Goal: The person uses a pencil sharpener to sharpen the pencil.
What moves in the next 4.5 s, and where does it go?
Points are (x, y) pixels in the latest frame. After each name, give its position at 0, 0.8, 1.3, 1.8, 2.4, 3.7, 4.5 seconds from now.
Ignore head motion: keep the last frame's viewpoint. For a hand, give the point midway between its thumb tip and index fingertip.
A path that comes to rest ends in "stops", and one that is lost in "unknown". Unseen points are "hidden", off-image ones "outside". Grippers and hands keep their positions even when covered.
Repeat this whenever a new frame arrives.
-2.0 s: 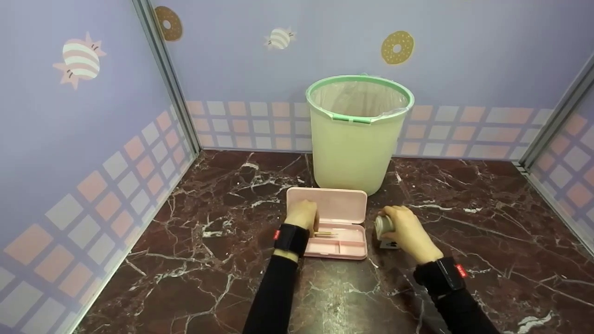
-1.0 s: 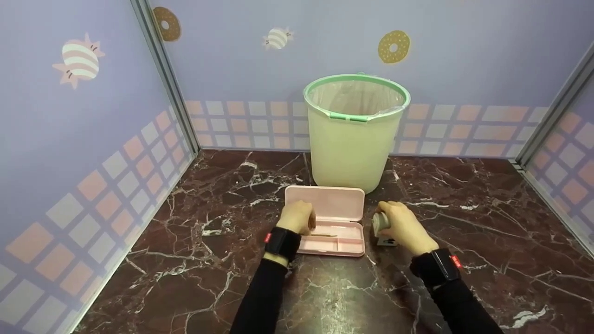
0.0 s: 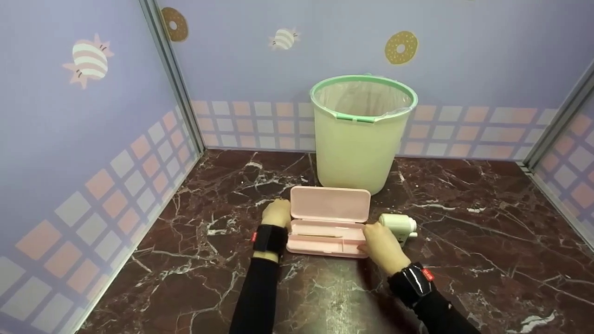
pink pencil case: (329, 223) (306, 220) stops
white pencil sharpener: (397, 229) (397, 229) (397, 229) (397, 229) (394, 229) (388, 221) (381, 215)
left hand: (284, 218) (261, 216) (262, 208) (312, 183) (367, 211) (379, 227) (372, 219)
right hand: (359, 239) (335, 240) (337, 234) (363, 210) (383, 214) (387, 214) (381, 206)

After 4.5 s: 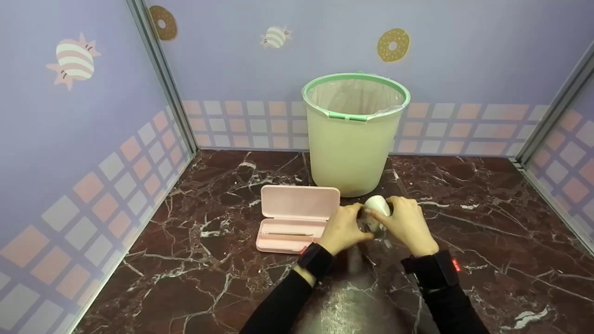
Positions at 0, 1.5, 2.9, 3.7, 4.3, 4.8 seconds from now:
white pencil sharpener: (375, 214) (366, 219) (358, 204) (350, 200) stops
clear plastic shavings drawer: hidden hidden (377, 213) (384, 210) (385, 208) (392, 165)
left hand: (366, 218) (356, 217) (356, 210) (348, 205) stops
right hand: (375, 205) (362, 216) (363, 211) (381, 207) (385, 205) (396, 165)

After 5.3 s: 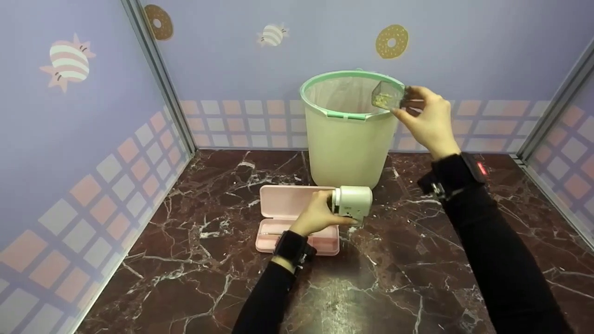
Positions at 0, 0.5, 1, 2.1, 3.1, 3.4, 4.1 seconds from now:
clear plastic shavings drawer: (390, 96) (380, 97) (372, 100) (368, 100) (382, 90) (389, 86) (389, 128)
right hand: (394, 98) (383, 93) (369, 92) (362, 98) (384, 90) (393, 86) (395, 132)

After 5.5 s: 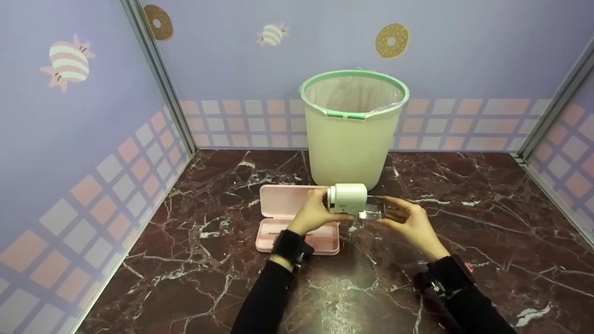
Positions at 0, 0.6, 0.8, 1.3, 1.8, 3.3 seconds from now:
white pencil sharpener: (348, 200) (356, 204) (357, 204) (361, 205) (363, 206) (373, 213)
clear plastic shavings drawer: (373, 209) (372, 213) (372, 213) (370, 217) (371, 220) (375, 225)
left hand: (346, 204) (354, 208) (356, 208) (359, 209) (361, 210) (357, 205)
right hand: (378, 206) (373, 209) (374, 209) (370, 211) (368, 214) (371, 209)

